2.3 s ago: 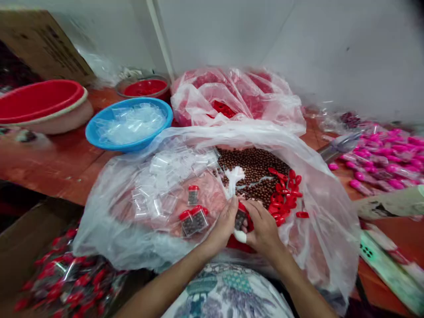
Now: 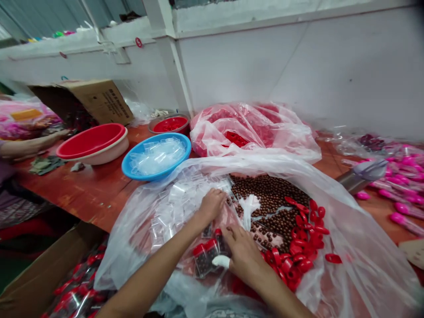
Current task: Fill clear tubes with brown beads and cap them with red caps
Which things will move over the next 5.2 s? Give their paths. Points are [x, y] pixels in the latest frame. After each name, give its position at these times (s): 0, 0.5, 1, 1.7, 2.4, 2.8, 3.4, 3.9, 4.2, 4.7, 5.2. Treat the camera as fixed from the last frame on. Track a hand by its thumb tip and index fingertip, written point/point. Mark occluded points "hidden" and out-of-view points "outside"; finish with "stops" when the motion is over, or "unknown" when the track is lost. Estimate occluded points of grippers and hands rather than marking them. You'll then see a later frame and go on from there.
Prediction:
clear plastic tube: hidden [238, 194] [266, 200] [271, 204] [256, 224] [261, 237] [256, 243] [253, 251] [255, 251] [258, 251] [254, 249]
red cap: hidden hidden hidden hidden [278, 219] [279, 231] [264, 237] [259, 242] [261, 243] [262, 244] [261, 239]
left hand: [224, 199]/[226, 198] [237, 198]/[239, 191] [266, 204]/[272, 200] [270, 207]/[272, 193] [256, 233]/[254, 211] [261, 249]/[258, 224] [261, 250]/[260, 231] [255, 235]/[263, 231] [254, 232]/[267, 235] [261, 234]/[269, 236] [256, 229]/[263, 227]
right hand: [219, 257]/[221, 230] [278, 250]/[268, 234] [298, 260]/[282, 239] [306, 232]/[294, 217] [278, 216]/[276, 207] [287, 227]/[292, 218] [272, 254]/[268, 238] [271, 260]/[263, 239] [277, 259]/[263, 243] [260, 260]/[260, 238] [274, 248]/[277, 228]

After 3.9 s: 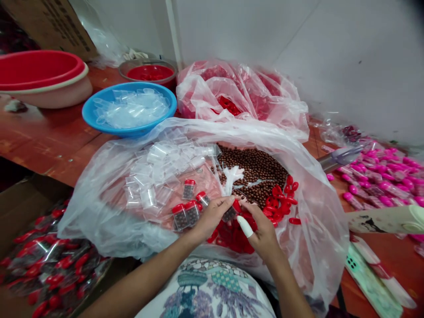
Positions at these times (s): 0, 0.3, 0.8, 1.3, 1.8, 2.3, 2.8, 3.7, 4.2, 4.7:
clear plastic tube: [230, 213] [231, 213] [235, 213] [231, 211] [233, 215] [223, 216] [220, 218] [225, 221] [226, 221] [228, 225]
red cap: [237, 206] [238, 207] [239, 207] [238, 204] [238, 206] [229, 206] [225, 208] [227, 207] [229, 212] [230, 214]
left hand: [234, 199]/[241, 197] [234, 197]/[244, 201] [240, 199]/[247, 202] [236, 195]/[242, 194] [235, 195]/[243, 210] [226, 199]/[235, 197] [219, 201]/[229, 197] [231, 212]/[229, 194] [236, 224]/[237, 201] [239, 235]/[236, 208]
right hand: [245, 221]/[241, 204] [250, 220]/[240, 206] [235, 220]/[238, 203] [249, 211]/[255, 196] [229, 223]/[238, 199] [219, 228]/[229, 201] [217, 231]/[225, 203] [223, 231]/[233, 202] [225, 232]/[233, 204] [227, 236]/[231, 212]

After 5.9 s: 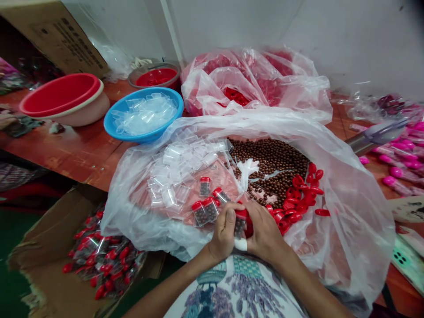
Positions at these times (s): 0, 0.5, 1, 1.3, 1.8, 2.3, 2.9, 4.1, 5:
clear plastic tube: [240, 226] [236, 223] [239, 227] [234, 220] [236, 226] [243, 227] [245, 231] [244, 224] [355, 258]
red cap: [241, 213] [237, 209] [239, 211] [237, 208] [245, 214] [252, 218] [252, 221] [248, 213] [359, 237]
left hand: [232, 211]/[242, 206] [232, 212]/[233, 195] [237, 212]/[244, 202] [234, 203]/[240, 197] [238, 205]/[250, 209] [246, 229]/[252, 208] [248, 231]/[250, 210] [253, 220]/[251, 202] [377, 240]/[361, 232]
right hand: [240, 232]/[240, 207] [238, 230]/[239, 200] [239, 231]/[240, 215] [234, 232]/[236, 202] [251, 216]/[243, 207] [261, 222]/[255, 209] [250, 249]/[253, 215] [248, 239]/[250, 207] [331, 273]/[359, 231]

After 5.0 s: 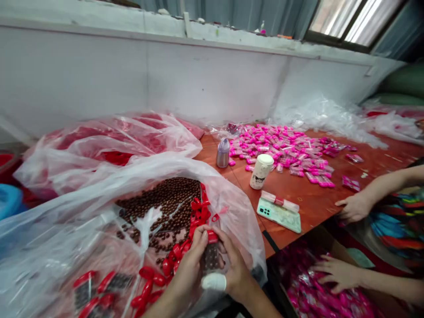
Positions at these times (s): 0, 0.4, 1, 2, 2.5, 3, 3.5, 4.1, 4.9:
clear plastic tube: [211, 256] [257, 237] [267, 224] [239, 210] [231, 200] [238, 202] [206, 236] [164, 273] [167, 270]
red cap: [211, 236] [257, 223] [265, 214] [239, 201] [229, 193] [236, 193] [203, 226] [161, 261] [164, 257]
red printed wrapper: hidden [240, 177] [240, 177] [233, 174] [228, 172] [220, 171] [136, 252] hidden hidden
left hand: [210, 233]/[213, 230] [253, 215]/[252, 211] [226, 200]/[229, 199] unknown
right hand: [203, 286]/[214, 230] [250, 251]/[257, 218] [263, 227]/[264, 210] [233, 215]/[238, 197] [224, 205]/[229, 189] [231, 207]/[237, 188] [199, 242]/[204, 218] [152, 282]/[160, 249] [151, 280]/[168, 241]

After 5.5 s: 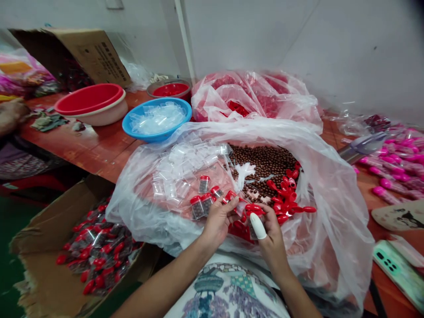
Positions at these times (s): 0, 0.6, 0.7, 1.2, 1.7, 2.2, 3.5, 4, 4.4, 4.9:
clear plastic tube: [254, 223] [257, 225] [256, 225] [257, 227] [251, 237] [249, 242] [261, 222] stops
red cap: [254, 209] [255, 211] [254, 211] [252, 212] [241, 232] [243, 240] [259, 210] [259, 208] [258, 207] [254, 211]
red printed wrapper: [234, 202] [236, 202] [235, 201] [238, 187] [249, 195] [249, 204] [241, 201] stops
left hand: [239, 199]/[234, 195] [242, 199]/[235, 192] [242, 199]/[234, 190] [243, 184]/[236, 179] [256, 195]/[249, 186] [256, 204]/[247, 196] [248, 199]/[242, 194] [249, 199]/[242, 193] [251, 201]/[241, 189] [252, 204]/[240, 187]
right hand: [253, 217]/[255, 206] [255, 218]/[256, 209] [256, 219]/[256, 210] [253, 219]/[252, 209] [253, 221]/[248, 229] [250, 231]/[251, 240] [262, 222]/[265, 209] [262, 219]/[265, 207] [259, 221]/[264, 208] [256, 225]/[258, 208]

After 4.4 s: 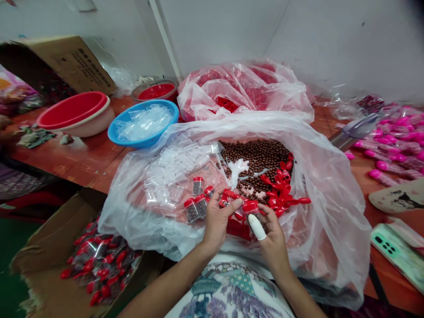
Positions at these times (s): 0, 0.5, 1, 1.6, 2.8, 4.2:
clear plastic tube: [252, 218] [252, 220] [251, 222] [253, 223] [241, 216] [232, 221]
red cap: [250, 206] [245, 210] [245, 213] [244, 215] hidden hidden
red printed wrapper: [233, 200] [232, 201] [232, 204] [232, 203] [226, 200] [224, 210]
left hand: [240, 201]/[230, 189] [241, 204]/[230, 187] [242, 207]/[234, 191] [243, 213]/[234, 189] [235, 205]/[227, 196] [226, 213]/[218, 195]
right hand: [251, 220]/[256, 205] [248, 224]/[250, 207] [248, 226]/[248, 207] [245, 228]/[248, 215] [241, 223]/[242, 205] [236, 226]/[236, 211]

